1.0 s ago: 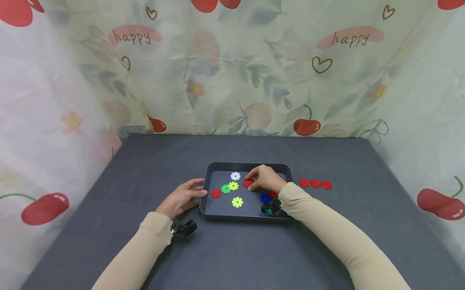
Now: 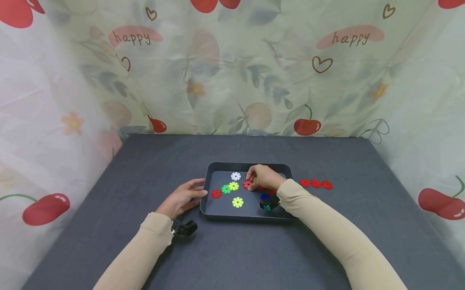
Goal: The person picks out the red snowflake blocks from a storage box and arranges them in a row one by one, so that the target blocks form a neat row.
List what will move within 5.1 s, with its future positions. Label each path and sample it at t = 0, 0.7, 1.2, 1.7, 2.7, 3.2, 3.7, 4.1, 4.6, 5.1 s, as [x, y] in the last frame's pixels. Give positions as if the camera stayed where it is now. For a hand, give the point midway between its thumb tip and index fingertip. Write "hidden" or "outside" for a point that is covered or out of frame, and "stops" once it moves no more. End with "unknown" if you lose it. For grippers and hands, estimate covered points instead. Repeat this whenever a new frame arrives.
red snowflake block: [248, 184] [247, 187] [256, 175] [287, 159] [342, 173] [338, 184] stops
right hand: [248, 184] [246, 186] [254, 174] [283, 157] [336, 171] [332, 181] stops

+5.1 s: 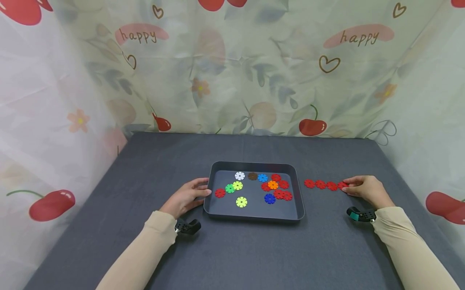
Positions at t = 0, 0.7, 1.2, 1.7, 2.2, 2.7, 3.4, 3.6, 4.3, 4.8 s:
red snowflake block: [265, 187] [265, 187] [265, 187] [265, 187] [265, 187] [266, 186] [265, 186] [266, 186] [265, 185] [274, 173]
right hand: [338, 184] [339, 177] [311, 156] [274, 166] [262, 180] [263, 185] [263, 186] [263, 186] [262, 185] [270, 173]

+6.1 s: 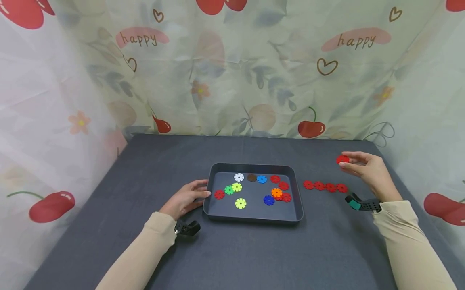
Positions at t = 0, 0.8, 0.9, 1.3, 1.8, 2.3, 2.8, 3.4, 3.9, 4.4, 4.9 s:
red snowflake block: [343, 160] [356, 185] [355, 186] stops
right hand: [336, 159] [349, 183] [348, 184] [347, 185] [347, 187] [347, 187] [347, 187] [347, 187] [338, 169] [305, 164] [277, 187]

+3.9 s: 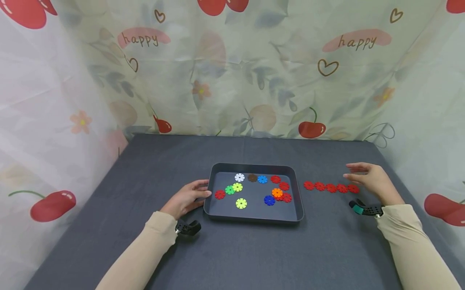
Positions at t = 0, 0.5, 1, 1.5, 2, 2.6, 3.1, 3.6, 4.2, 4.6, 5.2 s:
red snowflake block: [279, 198] [279, 198] [279, 198] [278, 197] [274, 200] [274, 198] [274, 199] [275, 199] [277, 197] [286, 182] [315, 168]
orange snowflake block: [277, 193] [277, 193] [277, 193] [277, 193] [270, 196] [268, 198] [267, 201] [267, 202] stops
dark blue snowflake block: [269, 201] [269, 201] [269, 201] [269, 201] [265, 205] [261, 206] stops
right hand: [339, 170] [306, 164] [277, 187] [272, 191] [269, 197] [268, 198] [268, 200] [268, 200] [271, 196] [280, 181] [307, 166]

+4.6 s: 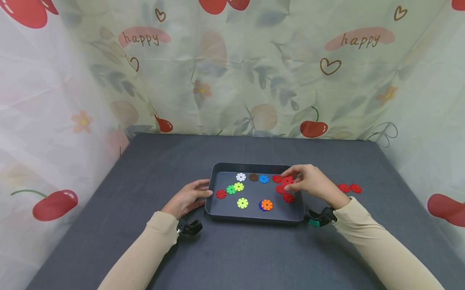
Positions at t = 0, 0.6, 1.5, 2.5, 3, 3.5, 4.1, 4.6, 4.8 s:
red snowflake block: [288, 182] [317, 168] [317, 194] [312, 196] stops
right hand: [282, 181] [309, 166] [310, 191] [306, 195] [306, 195] [307, 193] [287, 159] [230, 164] [219, 175]

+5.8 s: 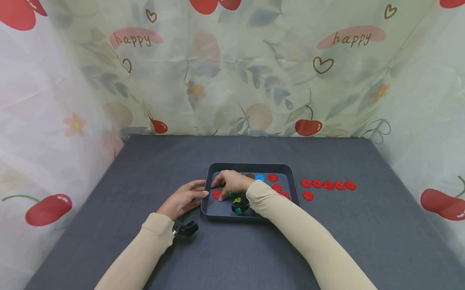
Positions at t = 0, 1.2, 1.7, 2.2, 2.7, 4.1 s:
red snowflake block: [217, 194] [222, 191] [229, 186] [247, 174] [286, 165] [320, 194]
right hand: [216, 192] [221, 192] [228, 185] [244, 172] [282, 162] [313, 192]

